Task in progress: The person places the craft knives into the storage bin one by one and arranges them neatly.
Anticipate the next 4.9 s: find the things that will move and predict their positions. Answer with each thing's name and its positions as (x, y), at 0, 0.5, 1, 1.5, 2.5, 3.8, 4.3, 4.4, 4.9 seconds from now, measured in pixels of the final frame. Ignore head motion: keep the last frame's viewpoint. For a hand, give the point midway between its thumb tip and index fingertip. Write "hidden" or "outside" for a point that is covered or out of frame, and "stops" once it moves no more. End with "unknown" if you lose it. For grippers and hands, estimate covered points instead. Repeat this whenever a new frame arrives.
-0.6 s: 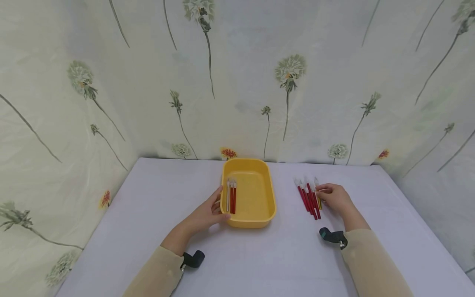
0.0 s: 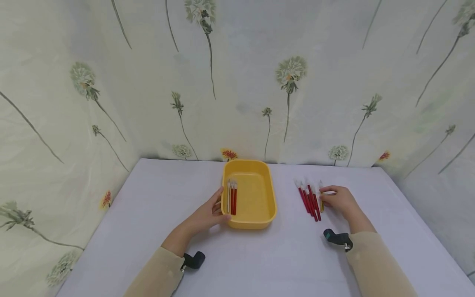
yellow craft knife: (321, 198) (325, 198) (319, 193) (307, 189) (262, 190) (240, 200) stops
right hand: (325, 192) (329, 192) (323, 186) (311, 182) (268, 186) (248, 193) stops

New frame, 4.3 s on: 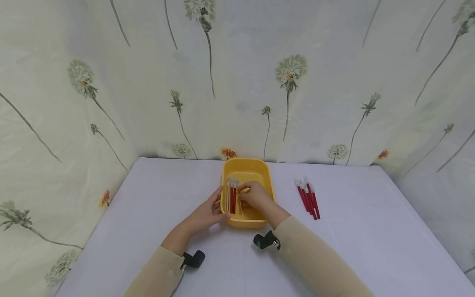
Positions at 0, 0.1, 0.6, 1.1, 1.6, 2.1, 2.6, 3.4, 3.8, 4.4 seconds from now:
right hand: (246, 192) (246, 191) (248, 191) (252, 182) (268, 176) (293, 176) (311, 181) (320, 192) stops

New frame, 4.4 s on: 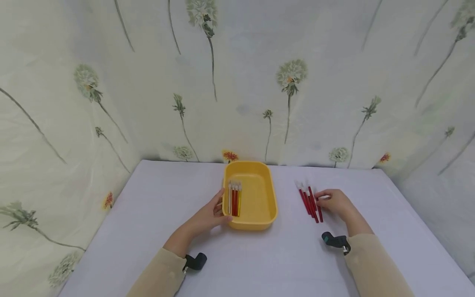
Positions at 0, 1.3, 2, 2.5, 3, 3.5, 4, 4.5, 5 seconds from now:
red craft knife: (319, 207) (320, 200) (302, 192) (284, 189) (266, 190) (251, 192) (245, 197) stops
right hand: (322, 198) (324, 190) (306, 182) (289, 179) (272, 181) (259, 184) (253, 188) (252, 191) (251, 192)

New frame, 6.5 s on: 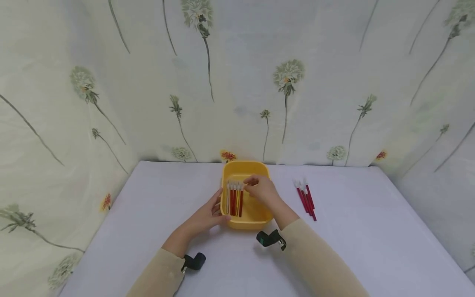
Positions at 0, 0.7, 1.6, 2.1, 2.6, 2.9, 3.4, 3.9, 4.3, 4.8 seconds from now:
red craft knife: (310, 194) (310, 194) (310, 194) (310, 194) (310, 196) (311, 197) (313, 197) (317, 198) (320, 199) (316, 192)
right hand: (254, 184) (275, 181) (311, 187) (317, 191) (314, 194) (315, 195) (318, 196) (322, 196) (325, 197) (320, 188)

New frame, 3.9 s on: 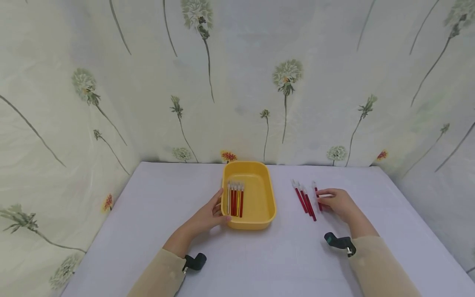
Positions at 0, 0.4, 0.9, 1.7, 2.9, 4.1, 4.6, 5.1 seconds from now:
red craft knife: (318, 196) (320, 197) (316, 189) (286, 185) (248, 194) (243, 198) stops
right hand: (322, 195) (325, 196) (320, 186) (292, 183) (255, 191) (252, 195) (252, 195) (253, 188)

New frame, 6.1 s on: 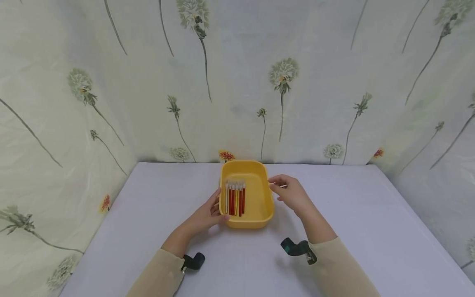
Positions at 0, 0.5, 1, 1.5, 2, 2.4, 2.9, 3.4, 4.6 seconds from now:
right hand: (277, 182) (296, 183) (310, 184) (316, 188) (315, 192) (313, 195) (312, 197) (312, 199) (319, 198)

